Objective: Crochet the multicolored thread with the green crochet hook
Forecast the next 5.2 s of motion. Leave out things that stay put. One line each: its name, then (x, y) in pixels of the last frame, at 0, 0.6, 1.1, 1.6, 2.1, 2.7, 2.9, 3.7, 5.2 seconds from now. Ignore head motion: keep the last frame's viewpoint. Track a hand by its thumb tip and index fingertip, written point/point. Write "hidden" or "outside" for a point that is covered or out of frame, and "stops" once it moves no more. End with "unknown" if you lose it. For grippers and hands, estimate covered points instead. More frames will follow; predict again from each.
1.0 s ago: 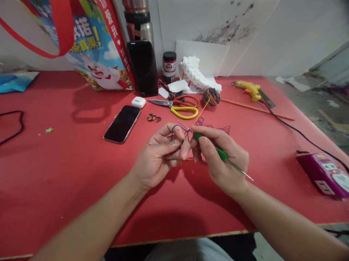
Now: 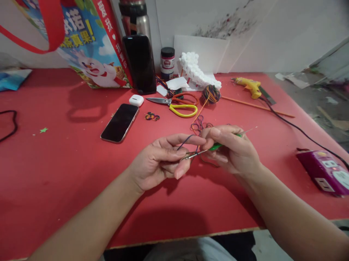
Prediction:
green crochet hook: (219, 145) (237, 145) (219, 158) (211, 155) (210, 153) (223, 139) (225, 138) (209, 133) (217, 138)
multicolored thread: (192, 152) (193, 148) (187, 135) (187, 132) (186, 132) (184, 140) (184, 141) (182, 134) (183, 138)
left hand: (190, 154)/(204, 142) (194, 151)/(205, 138) (187, 140)/(189, 123) (183, 139)/(183, 112) (182, 138)/(185, 116) (180, 144)/(194, 131) (179, 143)/(191, 132) (180, 139)/(189, 115) (183, 147)/(191, 117)
right hand: (210, 130)/(206, 147) (212, 133)/(210, 149) (196, 150)/(189, 143) (192, 149)/(186, 136) (190, 145)/(186, 135) (198, 137)/(194, 139) (203, 137)/(199, 139) (208, 122)/(197, 127) (203, 129)/(197, 135)

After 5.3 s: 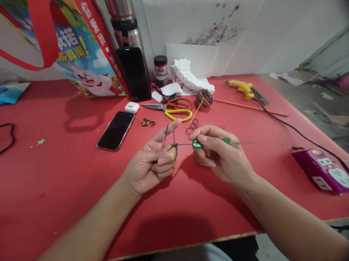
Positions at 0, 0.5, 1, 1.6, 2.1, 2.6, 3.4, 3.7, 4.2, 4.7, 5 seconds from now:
green crochet hook: (210, 144) (225, 149) (222, 157) (205, 144) (225, 125) (228, 124) (220, 129) (207, 137) (200, 146) (202, 140) (203, 138)
multicolored thread: (176, 145) (176, 147) (175, 144) (184, 146) (195, 132) (194, 133) (193, 138) (187, 147) (179, 144) (181, 142) (184, 144)
left hand: (176, 152)/(183, 121) (177, 148)/(182, 118) (177, 142)/(175, 113) (186, 150)/(189, 129) (167, 139)/(177, 128) (173, 153)/(179, 135) (189, 162)/(202, 155) (197, 170)/(214, 176) (154, 122)/(164, 114) (160, 126)/(173, 124) (183, 144)/(191, 150)
right hand: (197, 137)/(192, 139) (204, 142)/(200, 148) (205, 148)/(191, 149) (182, 142)/(186, 147) (210, 122)/(212, 122) (208, 121)/(213, 122) (202, 126)/(203, 130) (189, 135)/(190, 140) (183, 146)/(182, 151) (185, 139)/(187, 143) (186, 138)/(188, 142)

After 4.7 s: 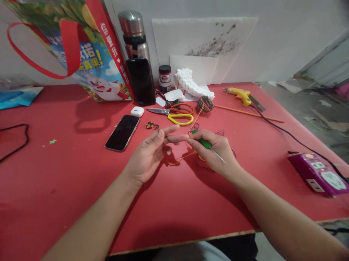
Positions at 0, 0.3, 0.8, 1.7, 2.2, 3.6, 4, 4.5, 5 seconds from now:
green crochet hook: (203, 142) (204, 140) (197, 143) (192, 152) (204, 142) (193, 149) stops
multicolored thread: (184, 144) (187, 145) (182, 145) (177, 149) (186, 142) (177, 152) (177, 153) (180, 148) (178, 149)
left hand: (165, 128)/(177, 127) (186, 145)/(193, 152) (174, 133)/(185, 128) (161, 127)/(171, 122) (180, 139)/(187, 133) (178, 137)/(188, 135) stops
right hand: (187, 141)/(189, 145) (188, 140)/(189, 144) (182, 141)/(185, 145) (178, 147)/(183, 153) (190, 137)/(194, 145) (178, 152)/(177, 151) (176, 154)/(178, 158) (178, 150)/(178, 153) (178, 148)/(178, 153)

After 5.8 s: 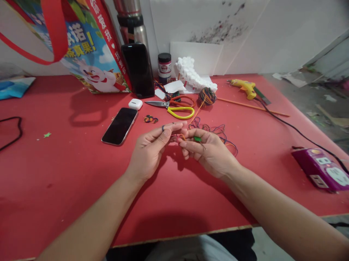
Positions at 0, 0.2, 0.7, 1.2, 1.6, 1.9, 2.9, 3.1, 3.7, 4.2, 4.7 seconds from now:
green crochet hook: (197, 139) (196, 139) (194, 142) (190, 148) (194, 143) (191, 144) (197, 139) (197, 140) (206, 136) (190, 147) (218, 133)
multicolored thread: (179, 138) (180, 140) (177, 144) (176, 148) (177, 143) (174, 145) (179, 140) (176, 142) (185, 134) (173, 148) (184, 137)
left hand: (173, 127)/(182, 125) (176, 127)/(184, 125) (176, 128)/(186, 128) (179, 131)/(191, 130) (168, 124)/(175, 124) (159, 121)/(165, 120) (170, 127)/(182, 124) (168, 125)/(180, 122) (171, 126)/(183, 124) (161, 123)/(173, 121) (166, 124)/(177, 124)
right hand: (179, 143)/(185, 138) (179, 143)/(184, 139) (176, 148)/(180, 142) (169, 154)/(174, 149) (172, 152)/(176, 145) (170, 153)/(178, 158) (179, 142)/(183, 148) (179, 146)/(179, 151) (187, 133)/(191, 141) (170, 160)/(173, 164) (202, 127)/(193, 127)

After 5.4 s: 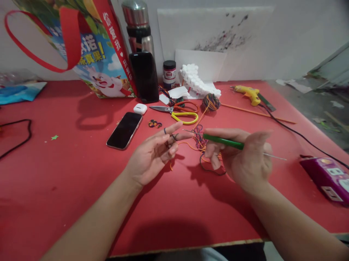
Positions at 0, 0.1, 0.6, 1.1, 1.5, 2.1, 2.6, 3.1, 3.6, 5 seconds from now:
green crochet hook: (225, 141) (219, 143) (215, 147) (212, 146) (214, 146) (212, 146) (219, 146) (227, 147) (235, 147) (208, 139)
multicolored thread: (184, 141) (184, 141) (178, 141) (177, 142) (177, 142) (177, 144) (186, 149) (191, 160) (193, 151) (181, 145)
left hand: (173, 134)/(182, 125) (170, 131)/(180, 123) (170, 129)/(184, 128) (172, 130)/(186, 130) (173, 131)/(186, 131) (173, 130)/(191, 132) (183, 137)/(199, 161) (191, 142)/(196, 184) (183, 134)/(192, 158) (186, 139)/(182, 147)
right hand: (261, 127)/(206, 133) (250, 132)/(201, 135) (204, 144)/(201, 152) (202, 144)/(198, 145) (205, 144)/(201, 146) (204, 145)/(200, 149) (233, 121)/(220, 143) (195, 162)/(199, 166) (207, 138)/(206, 138) (217, 122)/(200, 135)

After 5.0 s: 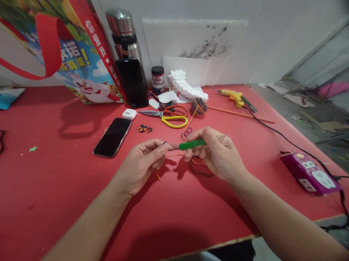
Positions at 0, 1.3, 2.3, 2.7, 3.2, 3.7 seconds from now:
green crochet hook: (195, 144) (183, 149) (188, 140) (187, 139) (200, 140) (198, 147)
multicolored thread: (170, 151) (161, 153) stops
left hand: (174, 145)/(172, 152) (166, 140)/(161, 145) (165, 140)/(160, 146) (165, 141)/(163, 145) (159, 134)/(167, 136) (160, 135)/(174, 140)
right hand: (202, 127)/(188, 140) (191, 144)/(170, 143) (202, 128)/(181, 138) (201, 126)/(187, 134) (195, 138)/(191, 137) (194, 144)/(182, 144)

